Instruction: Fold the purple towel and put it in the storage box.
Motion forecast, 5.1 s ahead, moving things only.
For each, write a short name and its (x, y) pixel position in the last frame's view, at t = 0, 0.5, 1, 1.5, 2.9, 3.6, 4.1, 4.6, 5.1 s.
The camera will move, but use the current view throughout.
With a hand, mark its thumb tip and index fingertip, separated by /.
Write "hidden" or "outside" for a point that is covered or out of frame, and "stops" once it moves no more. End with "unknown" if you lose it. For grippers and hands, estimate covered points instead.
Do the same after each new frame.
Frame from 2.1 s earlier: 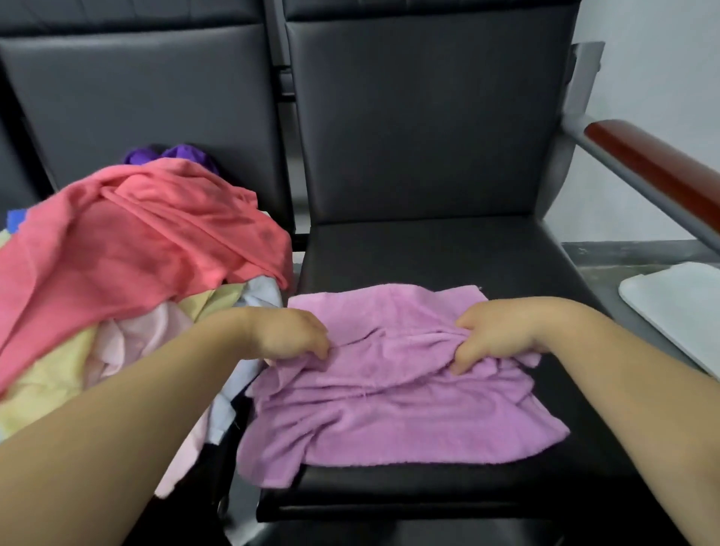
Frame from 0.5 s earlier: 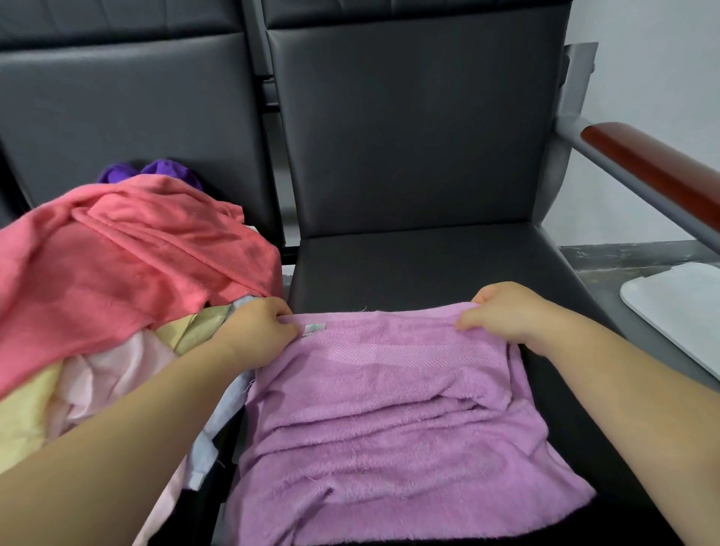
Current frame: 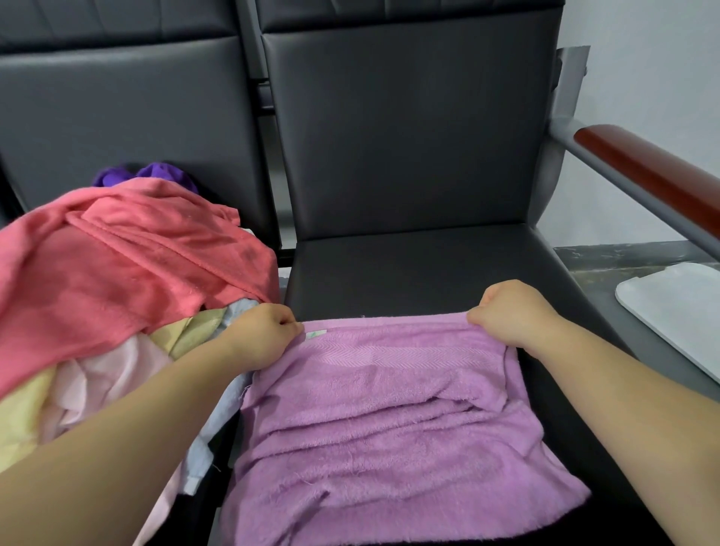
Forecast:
light purple towel: (399, 430) (399, 429) (394, 422) (371, 337) (413, 273) (409, 332) (406, 332) (408, 328) (407, 360)
left hand: (298, 321)/(288, 336) (299, 323)/(287, 322) (277, 319)/(274, 322) (199, 240)/(220, 250) (240, 244)/(233, 253) (282, 276)/(283, 285) (308, 284)/(295, 279) (377, 342)/(366, 325) (386, 414)/(397, 377)
right hand: (480, 314)/(492, 326) (481, 313)/(486, 314) (497, 316)/(493, 319) (509, 245)/(511, 253) (576, 211)/(565, 230) (520, 270)/(516, 286) (498, 279)/(511, 288) (486, 323)/(485, 311) (445, 435)/(445, 406)

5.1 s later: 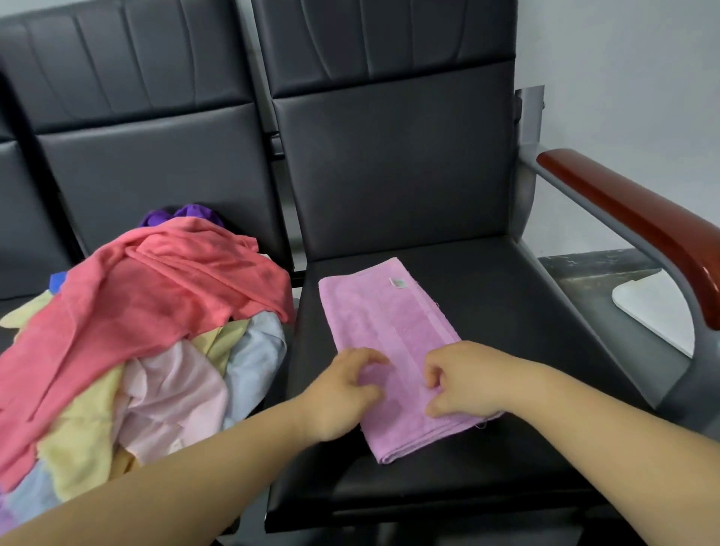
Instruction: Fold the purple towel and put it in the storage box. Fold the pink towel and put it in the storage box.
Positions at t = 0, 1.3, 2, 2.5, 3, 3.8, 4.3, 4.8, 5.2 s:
light purple towel: (396, 351) (395, 372) (391, 346) outside outside hidden hidden hidden hidden
coral pink towel: (146, 298) (146, 298) (146, 298) (146, 298) (146, 298) (146, 298) (146, 298) (161, 294) (246, 288)
left hand: (380, 395)/(389, 366) (328, 326)/(323, 326) (349, 325)/(345, 322) outside outside (392, 309)/(388, 277) (117, 298)/(93, 268) (96, 260)/(96, 262) (193, 218)/(203, 211)
right hand: (429, 410)/(429, 388) (420, 314)/(419, 315) (423, 325)/(412, 320) outside outside (447, 297)/(443, 275) (187, 279)/(199, 263) (201, 247)/(198, 253) (242, 174)/(228, 189)

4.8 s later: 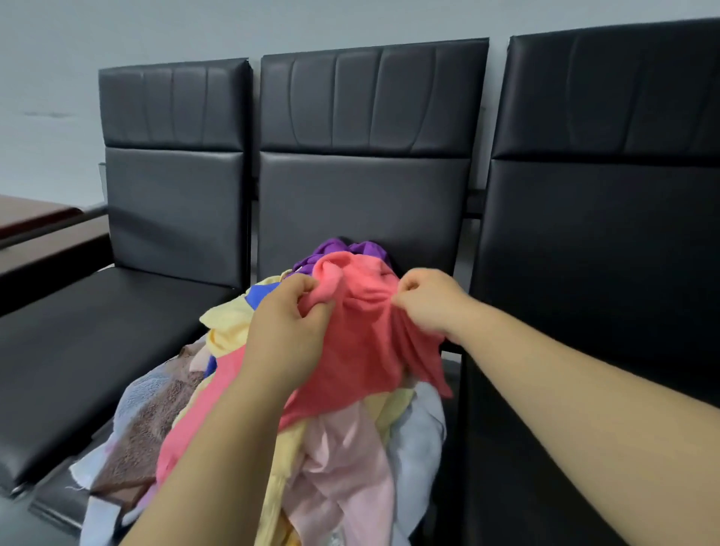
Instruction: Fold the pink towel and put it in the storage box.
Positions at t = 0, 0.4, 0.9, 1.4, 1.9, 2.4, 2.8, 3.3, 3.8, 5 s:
coral pink towel: (349, 338) (556, 414) (709, 539) (693, 538) outside outside outside outside outside outside
left hand: (328, 297)/(329, 300) (508, 307)/(508, 296) (597, 487)/(587, 449) (629, 534)/(640, 545) (693, 474)/(713, 507) (589, 444)/(595, 457) (606, 481)/(574, 465) (652, 501)/(596, 463) (640, 484)/(627, 457) (620, 384)/(627, 373)
right hand: (400, 299)/(396, 305) (560, 262)/(542, 277) outside outside (705, 494)/(681, 480) outside outside (719, 474)/(718, 475) outside/(707, 444) outside/(716, 491)

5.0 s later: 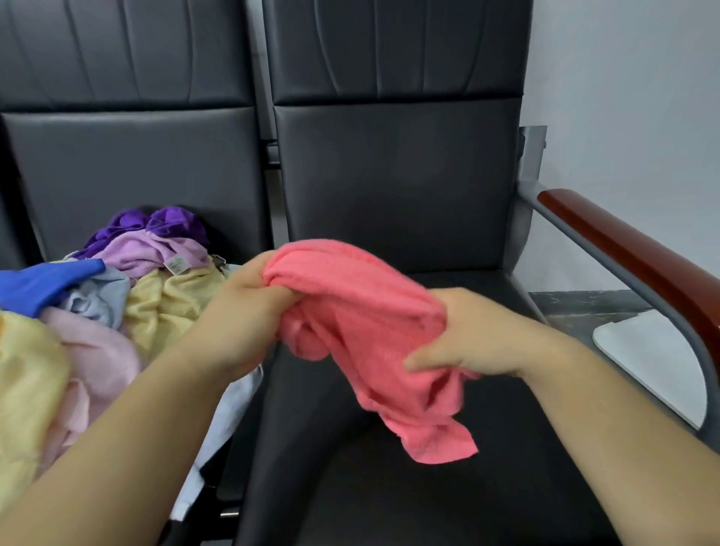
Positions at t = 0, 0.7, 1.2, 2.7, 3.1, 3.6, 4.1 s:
coral pink towel: (377, 332) (365, 354) (375, 330) (381, 436) stops
left hand: (315, 277)/(322, 267) (331, 359)/(329, 335) (313, 309)/(318, 273) (319, 399)/(291, 398) (299, 370)/(281, 385) (287, 362)/(276, 373) (288, 359)/(279, 368)
right hand: (408, 367)/(394, 339) (422, 311)/(416, 302) (449, 295)/(443, 278) (421, 366)/(441, 386) (412, 367)/(430, 373) (438, 346)/(442, 354) (442, 340)/(438, 342)

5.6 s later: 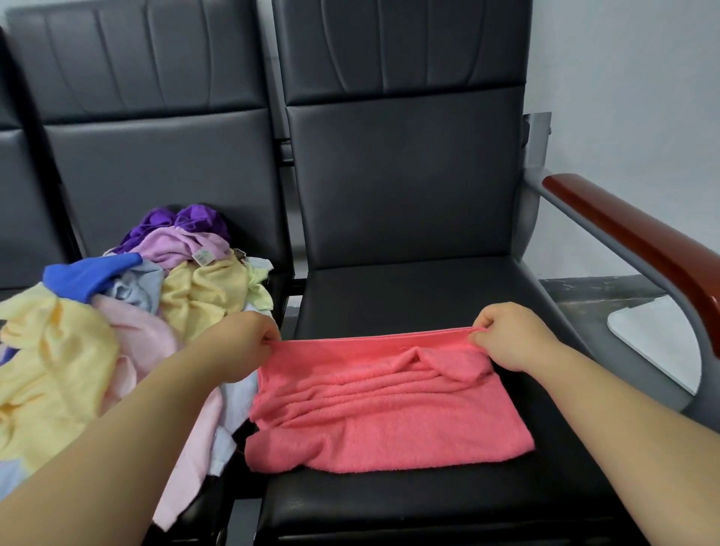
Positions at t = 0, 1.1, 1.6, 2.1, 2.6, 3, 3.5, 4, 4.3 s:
coral pink towel: (388, 405) (400, 352) (406, 411) (411, 402) (410, 402) (418, 390) (410, 368) (396, 350) (409, 409)
left hand: (262, 344)/(271, 351) (274, 350)/(274, 350) (289, 351)/(293, 357) (300, 341)/(297, 349) (318, 348)/(309, 332) (383, 407)/(369, 378) (384, 430)/(413, 400) (371, 391)/(355, 392) (343, 391)/(342, 390)
right hand: (476, 334)/(476, 339) (498, 326)/(503, 332) (507, 358)/(506, 358) (513, 343)/(509, 348) (470, 343)/(481, 329) (468, 370)/(463, 362) (455, 411)/(453, 399) (455, 402)/(471, 396) (439, 380)/(440, 379)

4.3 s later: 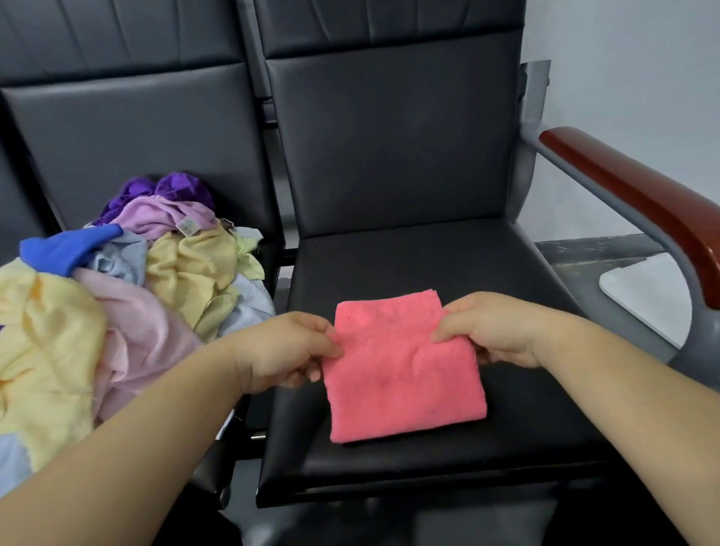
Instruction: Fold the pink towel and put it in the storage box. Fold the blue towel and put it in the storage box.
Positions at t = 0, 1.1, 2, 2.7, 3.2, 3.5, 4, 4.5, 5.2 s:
coral pink towel: (403, 369) (424, 281) outside hidden hidden hidden hidden hidden hidden
royal blue towel: (64, 249) (64, 249) (64, 249) (64, 249) (64, 249) (64, 249) (63, 223) (132, 223) (154, 205)
left hand: (336, 355)/(335, 353) (374, 266)/(369, 258) outside (442, 288)/(443, 255) (106, 271)/(94, 253) (54, 275)/(36, 247) (62, 264)/(36, 241) (58, 238)/(41, 208) (75, 283)/(84, 247)
right hand: (432, 341)/(433, 339) (452, 238)/(461, 237) outside (508, 296)/(508, 274) (192, 262)/(191, 257) (100, 245)/(97, 231) (98, 194)/(92, 201) (132, 205)/(127, 195) (188, 147)/(189, 152)

